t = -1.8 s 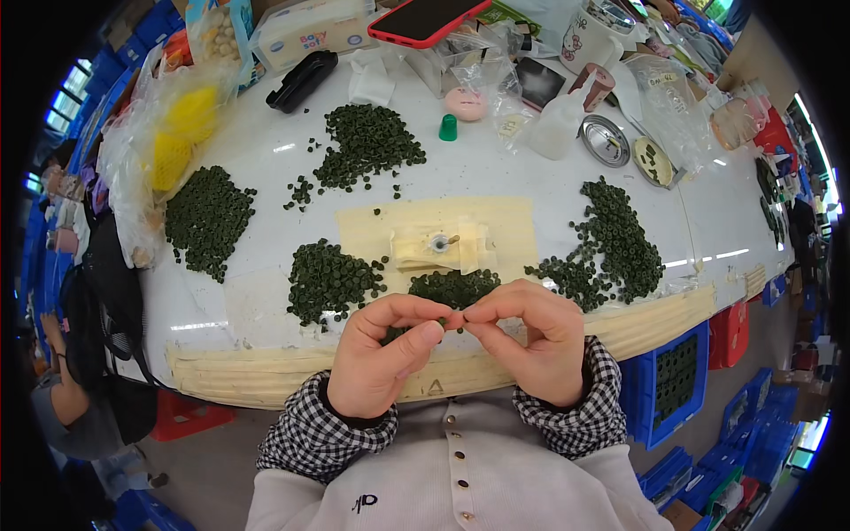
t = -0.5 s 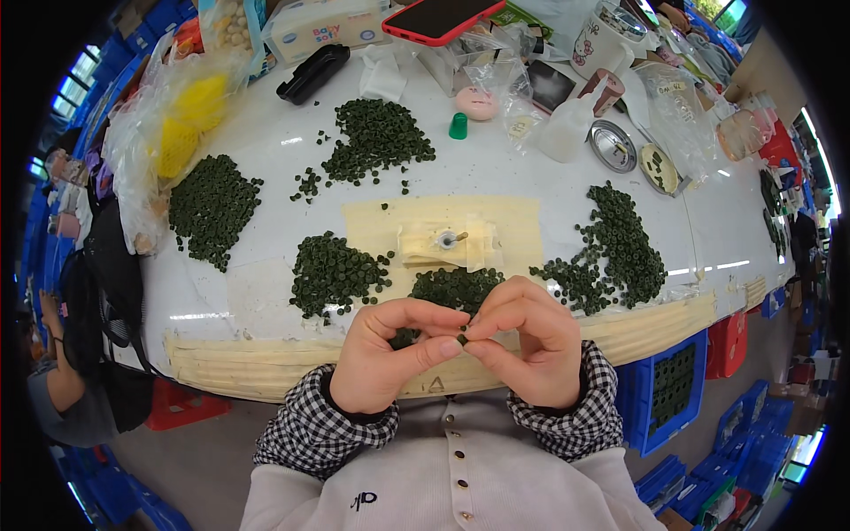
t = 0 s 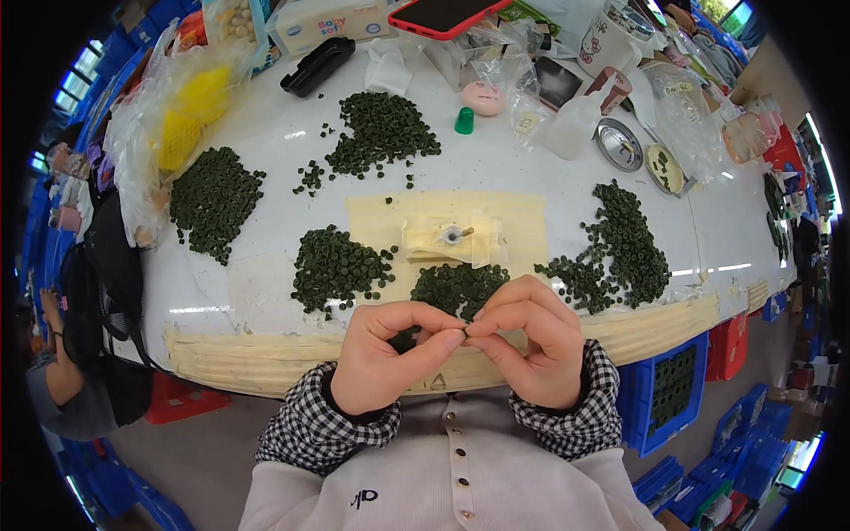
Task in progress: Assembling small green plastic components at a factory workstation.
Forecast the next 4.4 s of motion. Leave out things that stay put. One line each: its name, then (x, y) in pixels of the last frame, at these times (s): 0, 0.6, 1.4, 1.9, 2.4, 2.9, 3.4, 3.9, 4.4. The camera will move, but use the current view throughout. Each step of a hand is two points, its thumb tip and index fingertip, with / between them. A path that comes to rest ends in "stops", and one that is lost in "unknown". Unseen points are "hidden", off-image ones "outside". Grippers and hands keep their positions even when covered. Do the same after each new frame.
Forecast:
handful of small green plastic parts: (404, 340) (404, 345) (402, 344) (322, 314) (381, 361) (392, 364) (412, 349) (420, 350) hidden
left hand: (453, 338)/(461, 331) (453, 342)/(458, 331) (455, 342)/(460, 328) (309, 277)/(324, 273) (380, 314)/(416, 314) (406, 310)/(435, 312) (425, 296)/(455, 294) (432, 300)/(459, 298) (434, 304)/(461, 306)
right hand: (475, 337)/(479, 326) (480, 338)/(478, 325) (480, 336)/(478, 323) (492, 323)/(497, 315) (482, 316)/(483, 311) (492, 315)/(490, 300) (496, 321)/(498, 304) (501, 323)/(504, 314) (503, 325)/(504, 314)

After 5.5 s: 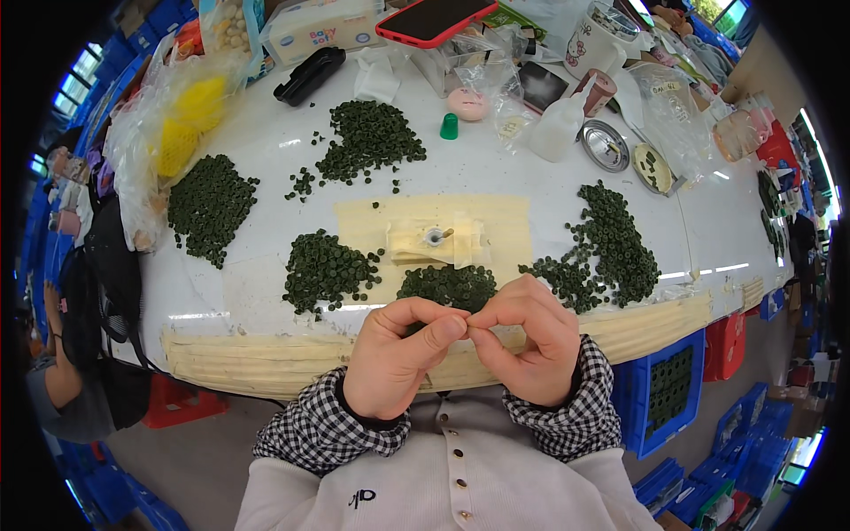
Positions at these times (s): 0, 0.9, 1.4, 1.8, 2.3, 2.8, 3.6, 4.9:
handful of small green plastic parts: (413, 329) (419, 336) (401, 342) (398, 345) (398, 345) (401, 346) (321, 345) (383, 362)
small green plastic cap: (466, 323) (472, 340) (461, 334) (459, 335) (460, 334) (461, 335) hidden hidden
left hand: (450, 322)/(457, 317) (457, 335)/(463, 340) (448, 337)/(456, 334) (445, 340)/(451, 339) (448, 341)/(452, 334) (448, 341)/(451, 337) (320, 294)/(337, 272) (396, 310)/(423, 299)
right hand: (479, 330)/(480, 316) (478, 344)/(483, 332) (467, 342)/(474, 329) (466, 342)/(475, 331) (475, 340)/(474, 324) (473, 341)/(472, 329) (449, 323)/(453, 314) (479, 325)/(469, 310)

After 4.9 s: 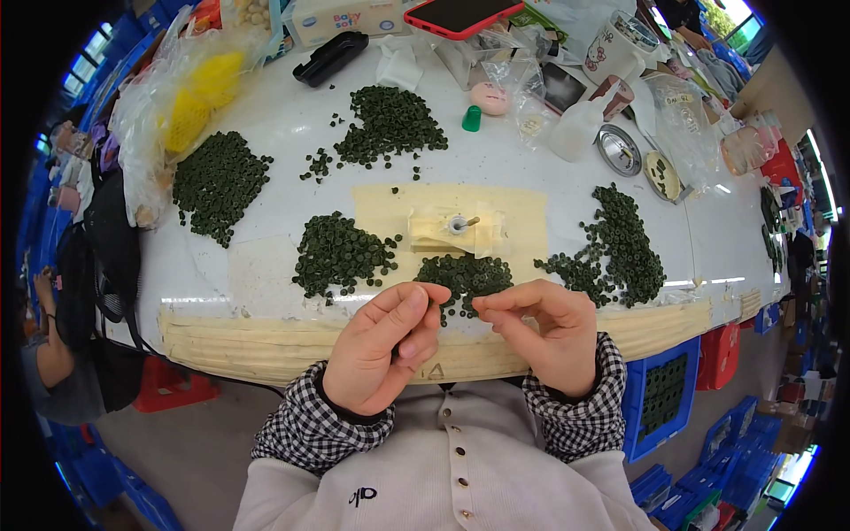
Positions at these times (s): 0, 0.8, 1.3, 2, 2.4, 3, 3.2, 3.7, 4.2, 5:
handful of small green plastic parts: (397, 349) (413, 319) (418, 320) (417, 324) (420, 324) (425, 324) (426, 324) (413, 329) (412, 332) (322, 321)
small green plastic cap: hidden (453, 312) (460, 315) (468, 314) (462, 309) (475, 321) (478, 325) (469, 320) (471, 322) hidden
left hand: (413, 297)/(441, 287) (436, 321)/(453, 299) (441, 322)/(457, 300) (450, 315)/(467, 307) (441, 305)/(462, 302) (456, 315)/(474, 317) (459, 320)/(471, 320) (456, 323)/(466, 322) (457, 330)/(465, 320) (320, 278)/(339, 254)
right hand: (494, 316)/(486, 301) (496, 321)/(496, 306) (495, 321)/(494, 308) (483, 317)/(492, 307) (483, 329)/(478, 310) (484, 325)/(485, 307) (482, 329)/(487, 311) (479, 325)/(481, 307) (486, 324)/(484, 312) (458, 317)/(463, 308)

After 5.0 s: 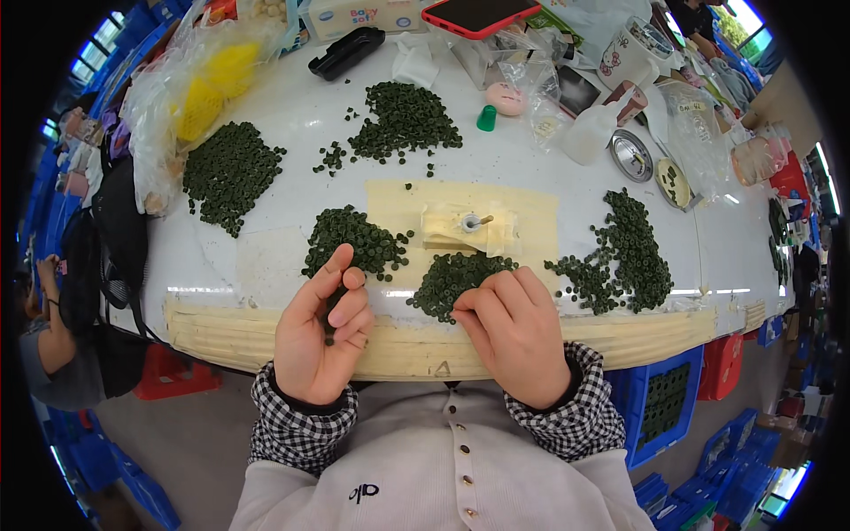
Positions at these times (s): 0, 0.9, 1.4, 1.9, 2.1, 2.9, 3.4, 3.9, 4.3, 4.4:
handful of small green plastic parts: (329, 315) (378, 327) (410, 334) (428, 324) (419, 313) (410, 298) (407, 298) (402, 296) stops
left hand: (329, 271)/(350, 247) (403, 299)/(425, 301) (452, 343)/(464, 343) (464, 359)/(471, 350) (460, 332)/(474, 324) (446, 302)/(467, 300) (449, 317)/(456, 305) (452, 319)/(448, 307) (447, 310)/(446, 298) (448, 309)/(447, 297)
right hand: (466, 316)/(472, 306) (483, 310)/(479, 291) (485, 318)/(483, 308) (502, 315)/(493, 302) (501, 317)/(492, 303) (497, 310)/(486, 296) (487, 312)/(480, 299) (482, 315)/(476, 298) stops

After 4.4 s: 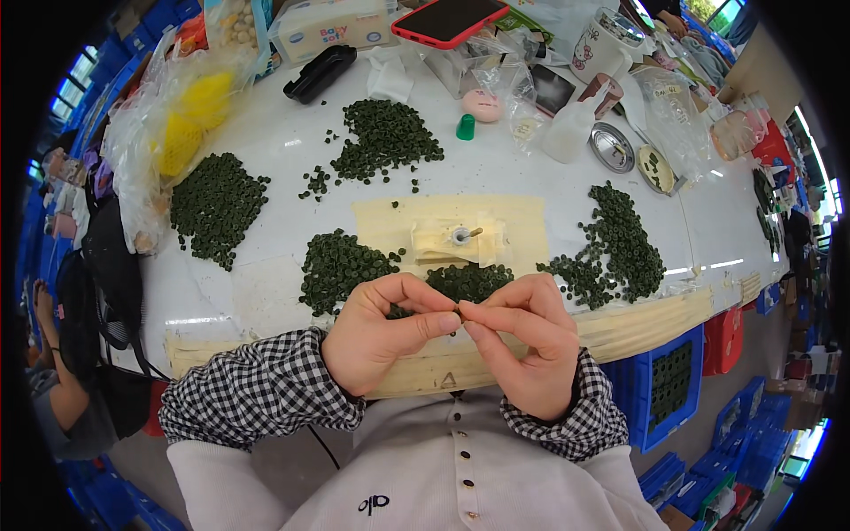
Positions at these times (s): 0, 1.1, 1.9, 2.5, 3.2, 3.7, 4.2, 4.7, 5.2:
handful of small green plastic parts: (398, 312) (404, 328) (362, 347) (332, 360) (351, 366) (238, 329) (250, 363) (401, 358) (434, 332)
small green plastic cap: (458, 312) (467, 330) (395, 295) hidden hidden hidden hidden hidden hidden
left hand: (446, 322)/(444, 311) (453, 339)/(456, 332) (379, 299)/(388, 302) (323, 301)/(332, 282) (356, 313)/(385, 309) (233, 274)/(259, 278) (242, 305)/(285, 291) (443, 369)/(455, 355) (475, 347)/(486, 347)
right hand: (480, 328)/(472, 311) (483, 335)/(479, 320) (494, 324)/(498, 312) (467, 323)/(468, 316) (465, 327)/(471, 318) (477, 328)/(474, 315) (491, 334)/(480, 314) (504, 317)/(505, 313) (504, 323)/(498, 307)

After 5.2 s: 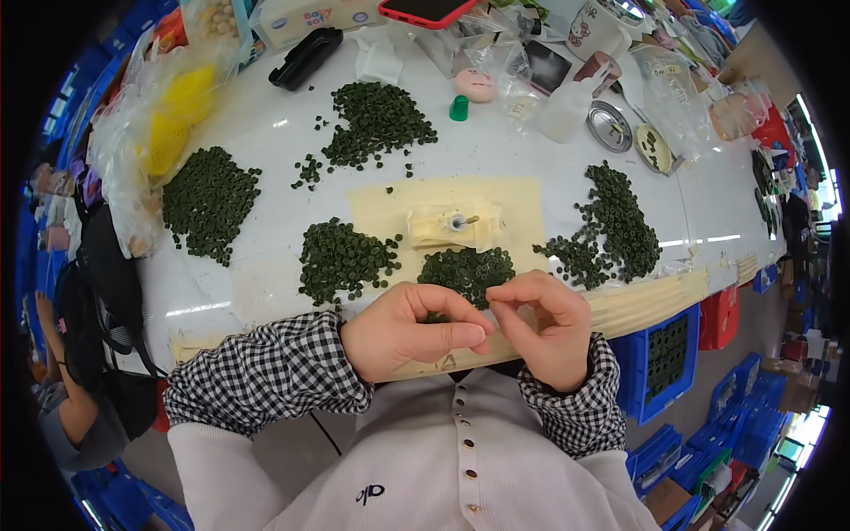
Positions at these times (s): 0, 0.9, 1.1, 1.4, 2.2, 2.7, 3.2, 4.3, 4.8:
handful of small green plastic parts: (434, 319) (416, 307) (416, 307) (411, 304) (418, 312) (416, 316) (417, 306) hidden hidden
left hand: (474, 333)/(485, 331) (455, 316)/(468, 304) (454, 315)/(467, 303) (450, 306)/(464, 297) (463, 320)/(476, 319) (459, 324)/(469, 319) (456, 310)/(472, 307) (451, 290)/(466, 302) (379, 278)/(392, 284)
right hand: (502, 307)/(496, 292) (487, 313)/(486, 303) (483, 311)/(484, 300) (478, 310)/(478, 295) (483, 323)/(489, 309) (484, 321)/(484, 310) (484, 312)/(484, 298) outside (500, 309)/(507, 296)

